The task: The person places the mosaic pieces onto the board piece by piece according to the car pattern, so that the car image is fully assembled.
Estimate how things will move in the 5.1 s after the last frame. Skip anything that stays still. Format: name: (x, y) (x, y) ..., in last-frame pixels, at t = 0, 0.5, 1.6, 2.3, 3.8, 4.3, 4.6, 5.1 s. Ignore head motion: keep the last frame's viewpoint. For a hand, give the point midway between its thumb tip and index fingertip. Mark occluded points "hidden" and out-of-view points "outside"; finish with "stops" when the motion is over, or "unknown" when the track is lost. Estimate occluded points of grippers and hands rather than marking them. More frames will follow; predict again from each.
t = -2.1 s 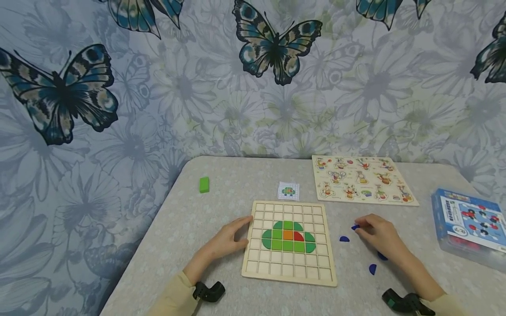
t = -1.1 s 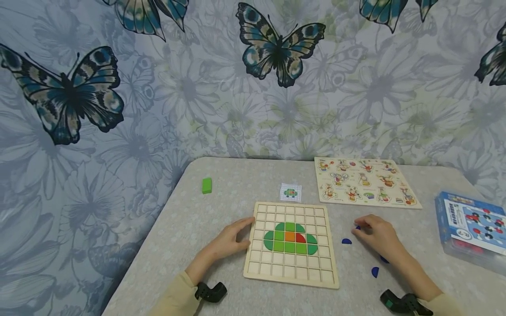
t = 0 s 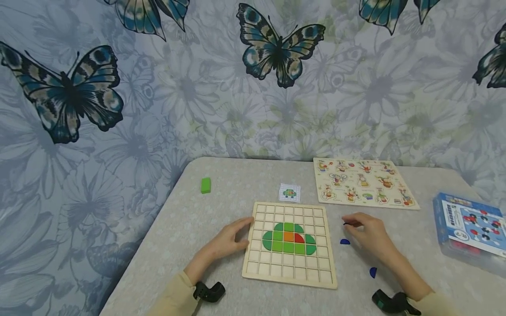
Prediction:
blue semicircle mosaic piece: (346, 224) (283, 244) (279, 254) stops
blue semicircle mosaic piece: (345, 241) (345, 241) (345, 241) (345, 241) (347, 242) (343, 239) (343, 238) (307, 241)
right hand: (336, 222) (274, 244) (267, 256) (335, 224) (340, 237) (335, 239) (334, 238) (296, 242)

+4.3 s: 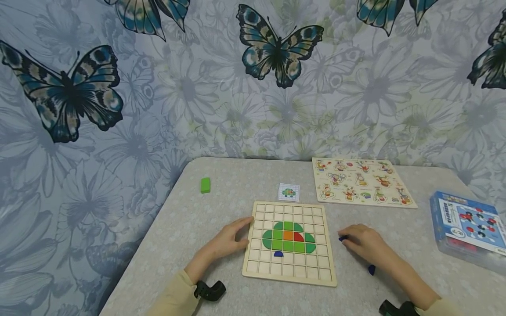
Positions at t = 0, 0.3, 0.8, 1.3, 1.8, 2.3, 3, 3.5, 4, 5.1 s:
blue semicircle mosaic piece: (342, 238) (342, 237) (307, 240) (279, 257) (276, 258) stops
blue semicircle mosaic piece: (382, 256) (382, 256) (382, 256) (382, 256) (382, 256) (382, 256) (382, 256) (381, 256) (381, 256) (369, 250)
right hand: (334, 238) (333, 237) (296, 240) (268, 257) (268, 258) (268, 259) (268, 255) (341, 233) (374, 255) (362, 248)

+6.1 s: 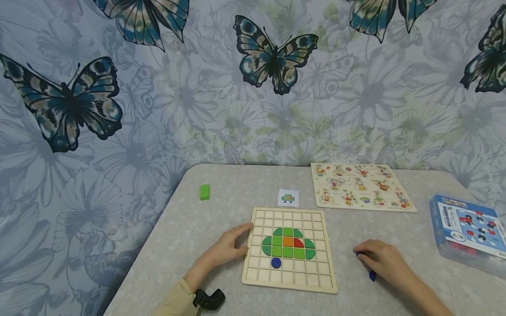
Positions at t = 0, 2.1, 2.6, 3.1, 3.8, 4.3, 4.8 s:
blue semicircle mosaic piece: (359, 254) (299, 263) (300, 264) (300, 264) (300, 264) (300, 264) hidden
blue semicircle mosaic piece: (372, 276) (372, 276) (373, 275) (373, 275) (365, 266) (335, 257) hidden
right hand: (348, 253) (289, 265) (316, 255) (359, 273) (353, 266) (324, 259) unknown

